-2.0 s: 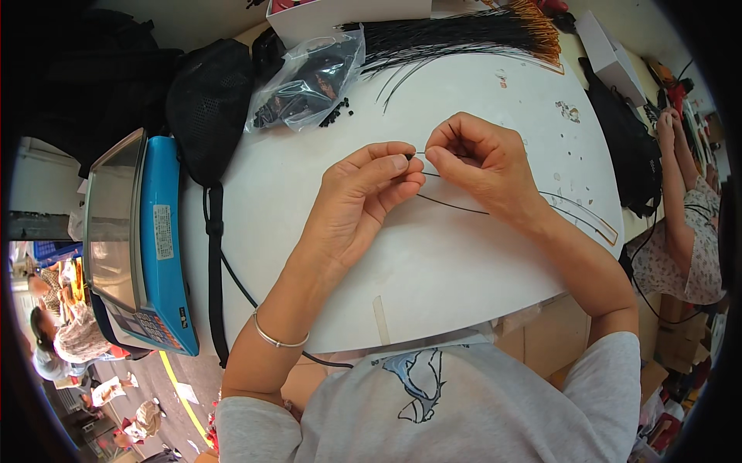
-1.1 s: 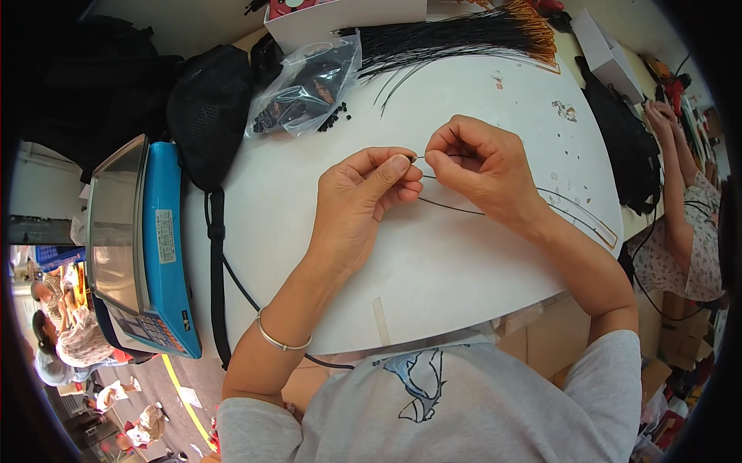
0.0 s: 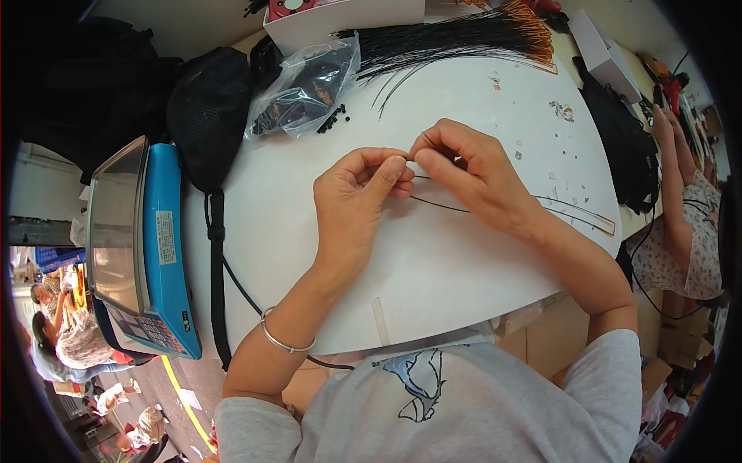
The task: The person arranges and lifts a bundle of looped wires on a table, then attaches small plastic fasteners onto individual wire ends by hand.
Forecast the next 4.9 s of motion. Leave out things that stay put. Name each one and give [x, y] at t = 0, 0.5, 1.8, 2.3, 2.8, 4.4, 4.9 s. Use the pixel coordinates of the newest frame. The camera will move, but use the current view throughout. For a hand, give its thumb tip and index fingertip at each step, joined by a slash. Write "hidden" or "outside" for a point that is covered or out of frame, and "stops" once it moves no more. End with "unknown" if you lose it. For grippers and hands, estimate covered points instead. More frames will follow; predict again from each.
right hand: [425, 159]/[423, 157] [438, 154]/[437, 153] [440, 163]/[445, 165] [442, 162]/[447, 163] [442, 162]/[441, 164] unknown

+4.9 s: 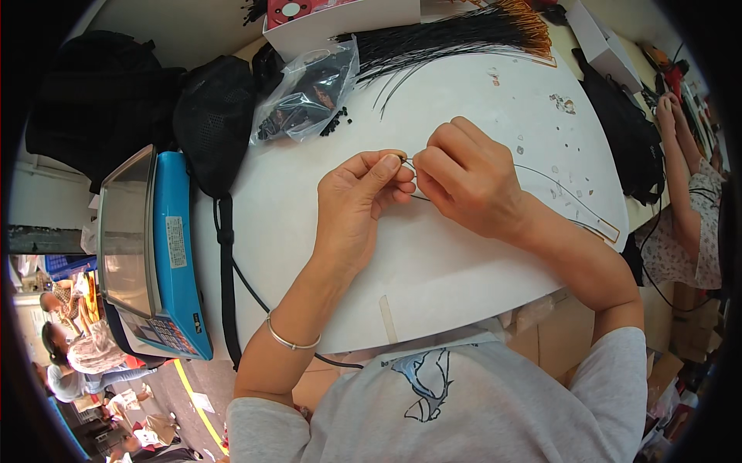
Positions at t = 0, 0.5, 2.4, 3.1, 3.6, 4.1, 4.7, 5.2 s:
black wire loop with orange end: [521, 176] [525, 173] [477, 207] stops
black wire loop with orange end: hidden hidden hidden [497, 190] [461, 198] [509, 182] [507, 179] [486, 182]
small black plastic fastener: [402, 159] [409, 159] hidden [344, 210] [344, 210] [344, 210] [344, 210] hidden
left hand: [393, 158]/[402, 156] [402, 166]/[409, 165] [594, 191]/[591, 196] [439, 143]/[473, 147] [435, 153]/[464, 172] [329, 158]/[332, 151] [354, 148]/[354, 142] [367, 144]/[372, 139]

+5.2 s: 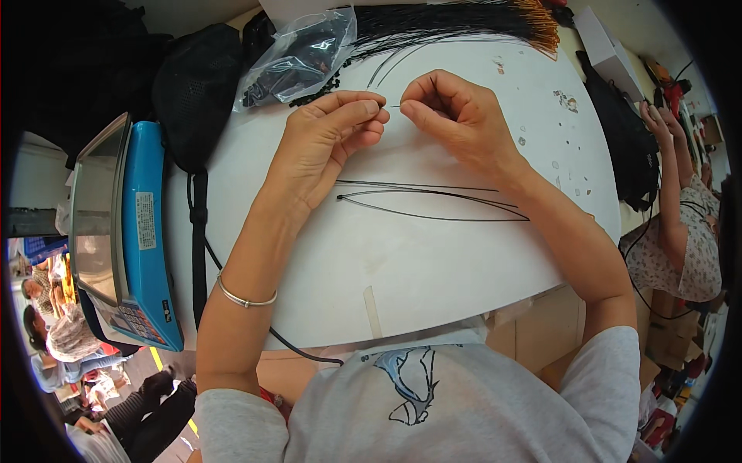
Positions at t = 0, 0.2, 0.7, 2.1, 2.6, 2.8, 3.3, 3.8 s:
black wire loop with orange end: [510, 160] [508, 156] [509, 153] [522, 155] [523, 157] [522, 158] [518, 158] [526, 161]
small black plastic fastener: [380, 108] [381, 106] [379, 106] [393, 103] [395, 104] [393, 106] [391, 110] [388, 104]
left hand: [372, 102]/[377, 98] [372, 101]/[379, 98] [371, 107]/[377, 100] [389, 107]/[388, 99] [389, 108]/[390, 98] [390, 110]/[391, 101] [385, 116]/[386, 109] [381, 104]/[386, 104]
right hand: [408, 111]/[408, 111] [405, 110]/[405, 108] [406, 108]/[406, 107] [413, 108]/[416, 116] [416, 107]/[417, 117] [415, 109]/[416, 118] [410, 114]/[413, 121] [417, 107]/[420, 120]

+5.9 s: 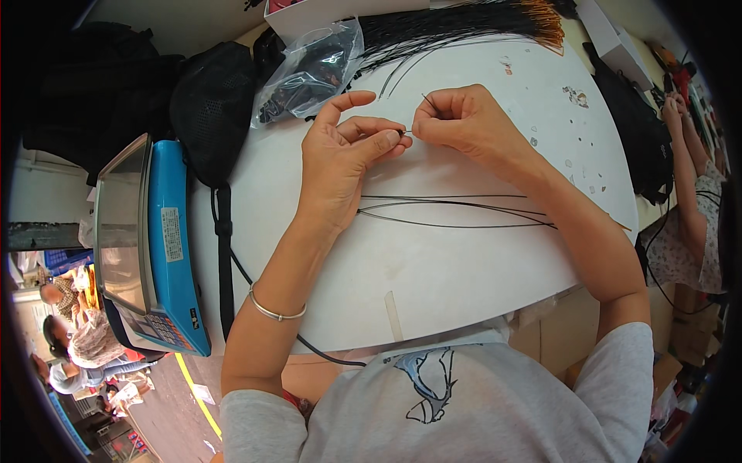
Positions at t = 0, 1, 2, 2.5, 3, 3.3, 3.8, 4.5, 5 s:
black wire loop with orange end: hidden [529, 172] [521, 173] [520, 173] [521, 176] [483, 170] [502, 178] stops
small black plastic fastener: [401, 133] [406, 136] [397, 126] [397, 129] [409, 128] [384, 149] hidden hidden hidden
left hand: [396, 135]/[370, 102] [397, 139]/[364, 95] [389, 130]/[353, 110] [391, 134]/[353, 113] [400, 127]/[378, 106] [379, 134]/[388, 129] [476, 160]/[479, 159] [458, 164]/[455, 168] [460, 172]/[461, 160]

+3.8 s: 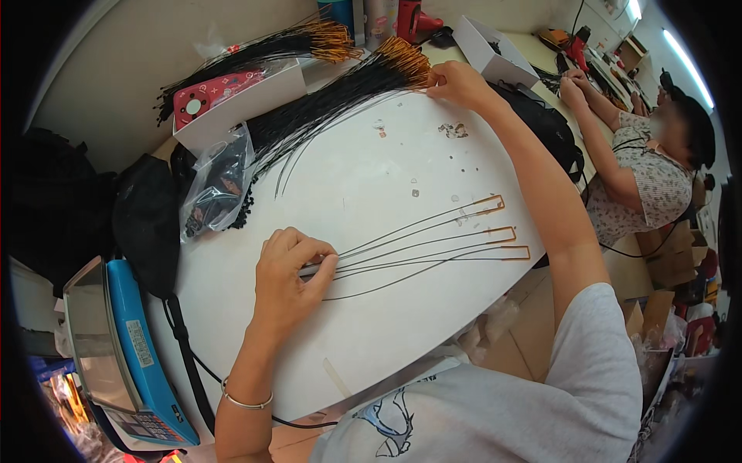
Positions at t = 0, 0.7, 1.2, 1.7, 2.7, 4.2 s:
black wire loop with orange end: hidden hidden hidden [416, 189] [340, 264] [379, 225]
left hand: [327, 259]/[328, 259] [315, 266]/[314, 270] [307, 279]/[306, 270] [318, 171]/[359, 160] [301, 247]/[323, 237] [276, 227]/[281, 222]
right hand: [435, 93]/[437, 88] [403, 9]/[408, 16] unknown

